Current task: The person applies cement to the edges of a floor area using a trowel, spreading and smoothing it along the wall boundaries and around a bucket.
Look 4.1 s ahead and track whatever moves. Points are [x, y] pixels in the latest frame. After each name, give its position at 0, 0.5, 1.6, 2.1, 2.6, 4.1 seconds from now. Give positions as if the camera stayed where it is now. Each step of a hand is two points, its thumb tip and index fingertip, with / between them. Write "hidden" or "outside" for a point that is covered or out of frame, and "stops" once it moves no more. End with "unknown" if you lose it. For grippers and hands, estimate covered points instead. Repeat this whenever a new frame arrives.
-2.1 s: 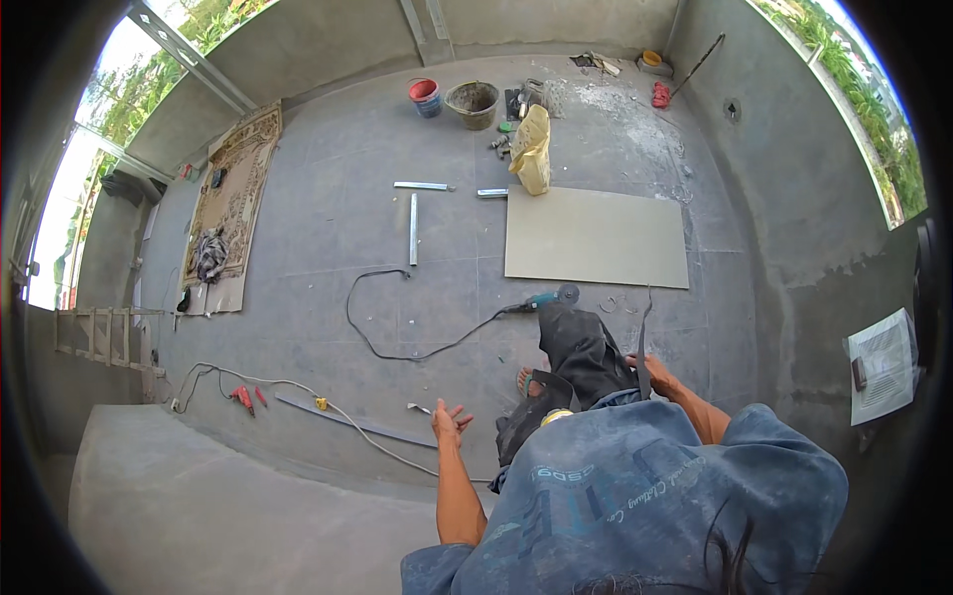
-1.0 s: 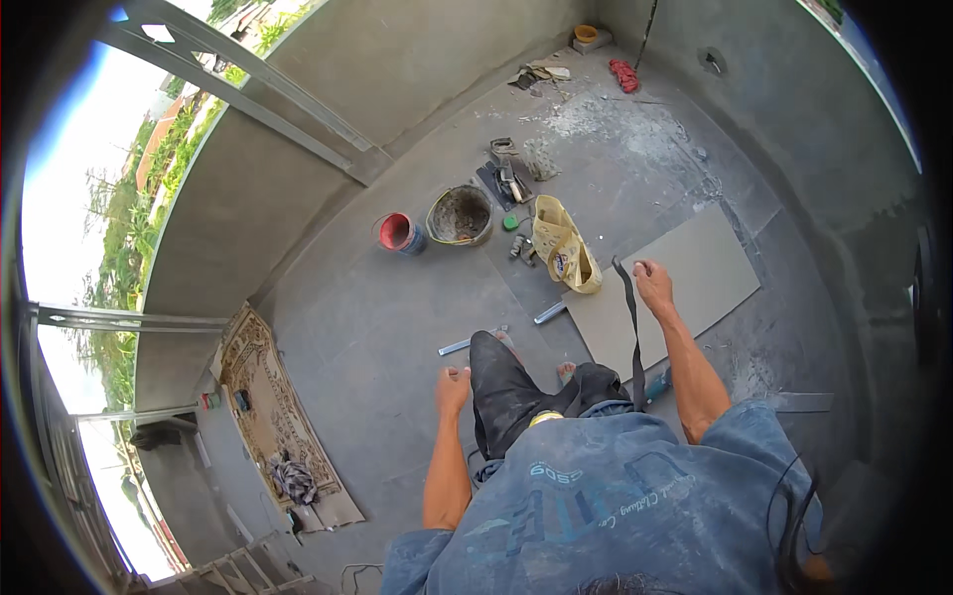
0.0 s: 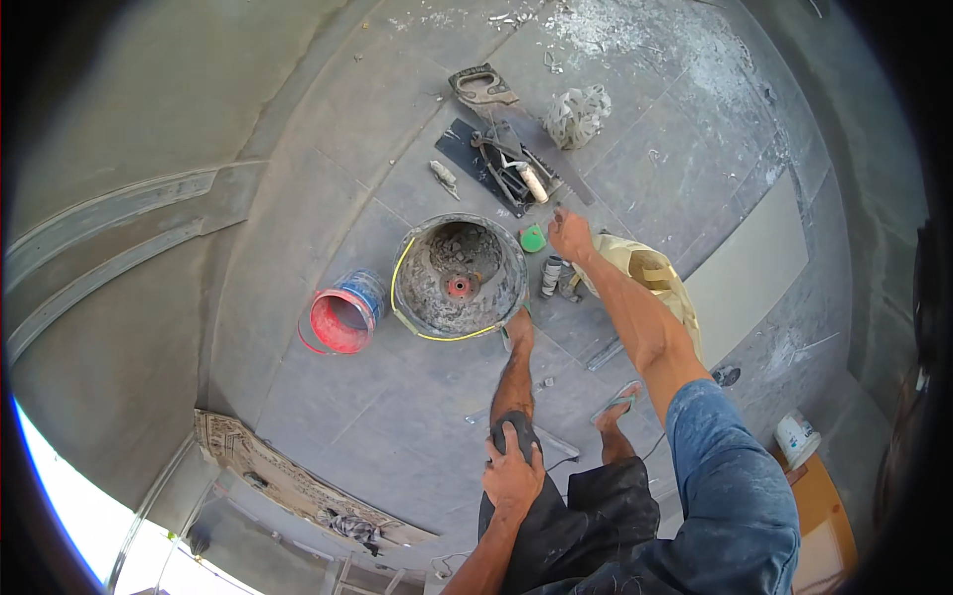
pointed steel trowel with wooden handle: [517, 164] [519, 164] [785, 527] [689, 581] [685, 531] [785, 529]
left hand: [534, 447]/[506, 423] [525, 449]/[502, 424] [646, 443]/[633, 421] [730, 442]/[720, 435] [780, 419]/[774, 412] [818, 481]/[817, 477]
right hand: [552, 222]/[557, 215] [540, 205]/[544, 185] [767, 516]/[763, 509] [685, 560]/[679, 556] [677, 517]/[674, 516] [785, 519]/[782, 518]

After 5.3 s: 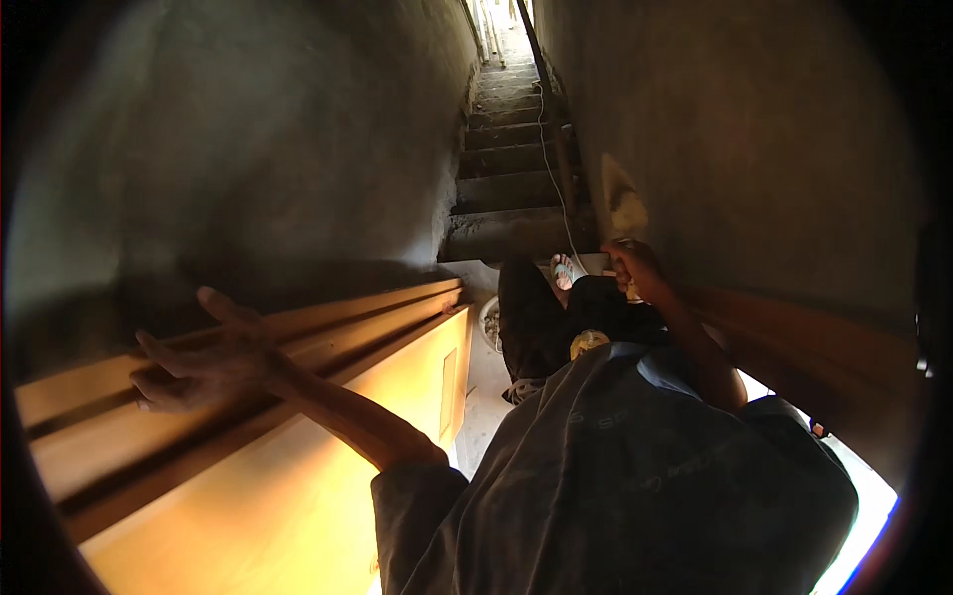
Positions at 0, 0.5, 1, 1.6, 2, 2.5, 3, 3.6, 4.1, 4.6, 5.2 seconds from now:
pointed steel trowel with wooden handle: [625, 231] [623, 180] [517, 130] [478, 152] [460, 162] [465, 167] [469, 154] [465, 154] [457, 198] [461, 260] [452, 234]
small dark mortar bucket with wire handle: [493, 323] [493, 323] [493, 323] [493, 323] [493, 323] [493, 323] [493, 323] [511, 330] [514, 316] [519, 306] [515, 307]
left hand: [202, 281]/[143, 331] [201, 289]/[145, 340] [264, 409]/[256, 443] [338, 320]/[321, 349] [387, 301]/[381, 333] [502, 277]/[512, 298] [517, 285]/[530, 304] [504, 328]/[507, 319] [525, 323]/[523, 308] [536, 316]/[534, 297] [502, 313]/[511, 304]
right hand: [608, 245]/[607, 252] [601, 196]/[606, 199] [523, 143]/[531, 143] [487, 138]/[491, 134] [472, 161]/[473, 158] [476, 162]/[477, 161] [478, 151]/[481, 148] [475, 149]/[478, 145] [466, 187]/[464, 182] [466, 245]/[458, 245] [457, 222]/[455, 214]

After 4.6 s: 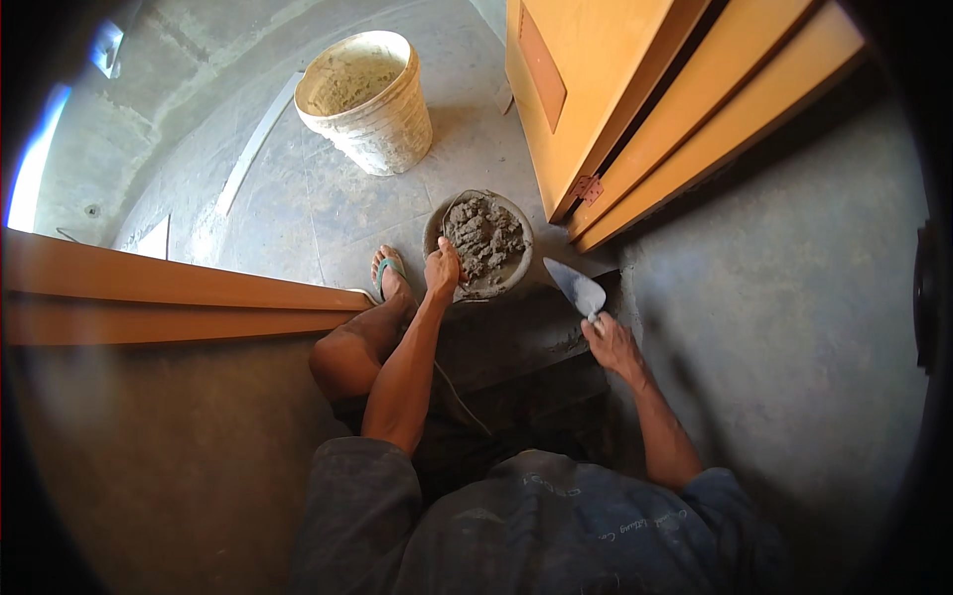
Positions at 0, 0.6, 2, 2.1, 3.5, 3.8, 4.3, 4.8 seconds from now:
pointed steel trowel with wooden handle: [585, 300] [607, 340] [589, 408] [587, 402] [543, 336] [554, 329] [555, 348] [547, 326]
small dark mortar bucket with wire handle: [478, 244] [479, 242] [532, 331] [529, 329] [519, 320] stops
left hand: [445, 237]/[458, 264] [498, 227]/[489, 245] [538, 349]/[536, 353] [536, 347]/[534, 351] [452, 304]/[438, 292] [454, 301]/[439, 286] [447, 304]/[433, 288] [445, 312]/[432, 295]
right hand: [582, 328]/[594, 323] [603, 363]/[606, 373] [583, 428]/[589, 428] [581, 424]/[588, 423] [537, 350]/[539, 358] [555, 355]/[564, 345] [554, 369]/[562, 357] [554, 348]/[560, 334]

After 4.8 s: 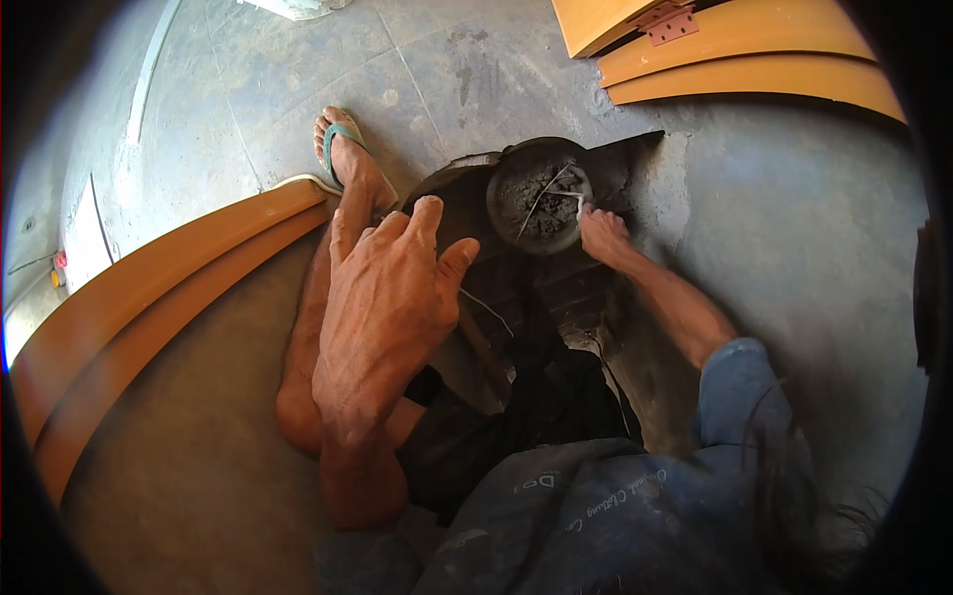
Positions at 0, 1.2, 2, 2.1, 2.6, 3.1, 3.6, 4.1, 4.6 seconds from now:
pointed steel trowel with wooden handle: [575, 198] [581, 187] [558, 208] [567, 195] [569, 210] [558, 198] [571, 206] [548, 210] [564, 203]
left hand: [473, 244]/[436, 204] [437, 242]/[400, 211] [445, 251]/[407, 216] [439, 254]/[401, 222] [457, 255]/[417, 219] [458, 260]/[421, 223] [460, 264]/[425, 225] [461, 257]/[421, 224] [425, 250]/[388, 220]
right hand: [586, 228]/[592, 209] [583, 211]/[589, 203] [556, 232]/[562, 234] [569, 217]/[575, 213] [562, 237]/[566, 235] [563, 225]/[564, 220] [563, 235]/[568, 233] [552, 241]/[555, 240] [557, 226]/[563, 235]

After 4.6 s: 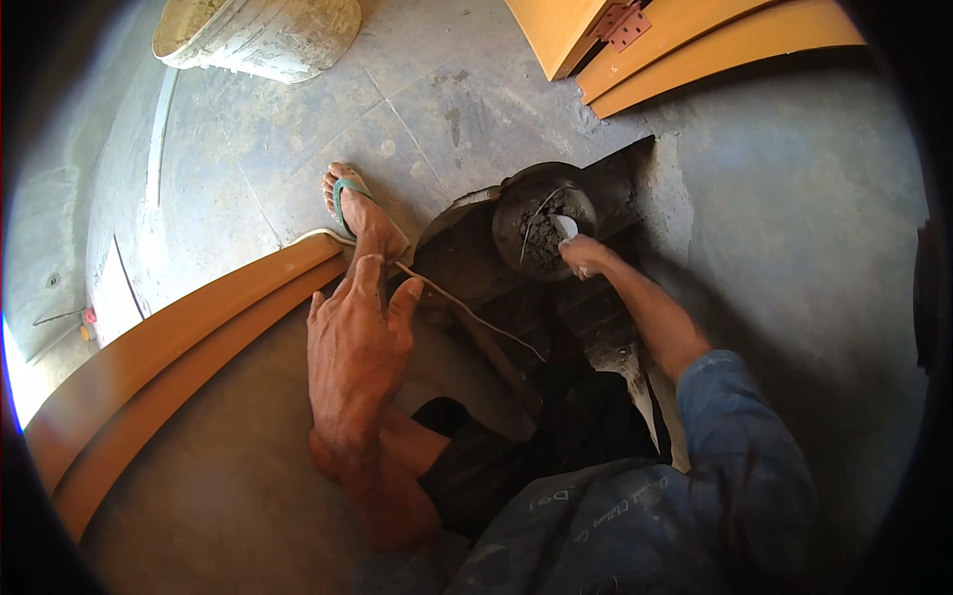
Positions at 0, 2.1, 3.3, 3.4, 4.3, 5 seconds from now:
pointed steel trowel with wooden handle: [566, 229] [572, 217] [610, 259] [608, 260] [616, 260] [664, 282]
left hand: [415, 284]/[382, 262] [423, 282]/[393, 266] [435, 275]/[409, 263] [435, 277]/[398, 261] [320, 467]/[294, 448] [517, 487]/[430, 462]
right hand: [564, 253]/[571, 261] [574, 238]/[578, 242] [606, 285]/[616, 282] [605, 287]/[614, 284] [610, 288]/[616, 294] [660, 312]/[670, 317]

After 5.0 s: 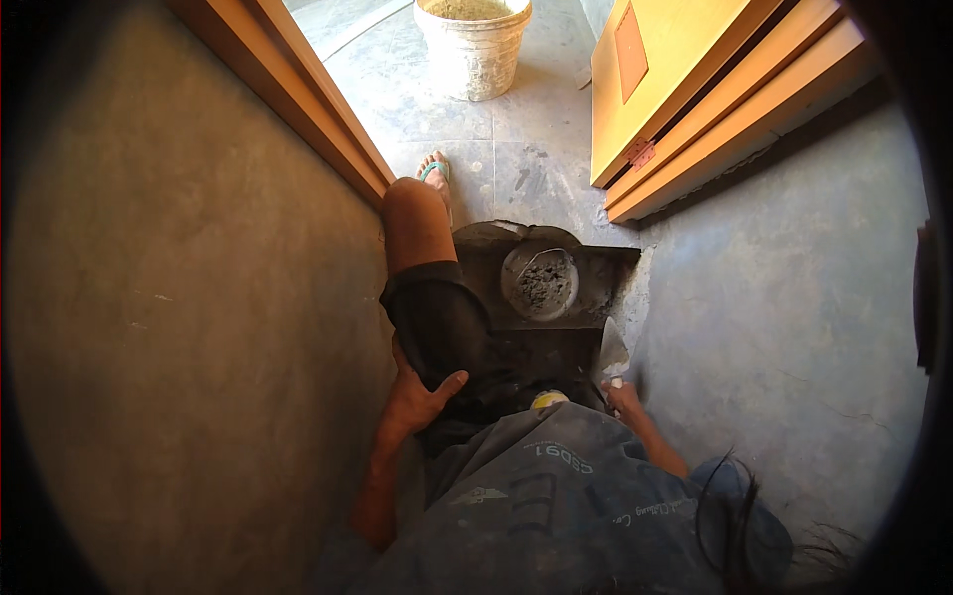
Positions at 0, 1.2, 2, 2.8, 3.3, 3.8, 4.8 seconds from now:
pointed steel trowel with wooden handle: [614, 361] [630, 351] [630, 358] [603, 364] [599, 370] [599, 351] [586, 352]
left hand: [463, 376]/[399, 329] [533, 336]/[485, 289] [533, 338]/[490, 293] [464, 76]/[448, 62] [581, 95]/[572, 87] [585, 79]/[570, 70] [584, 77]/[573, 67]
right hand: [602, 383]/[608, 395] [629, 378]/[635, 384] [626, 387]/[630, 394] [593, 386]/[595, 401] [588, 392]/[591, 409] [585, 375]/[589, 390] [574, 373]/[578, 388]

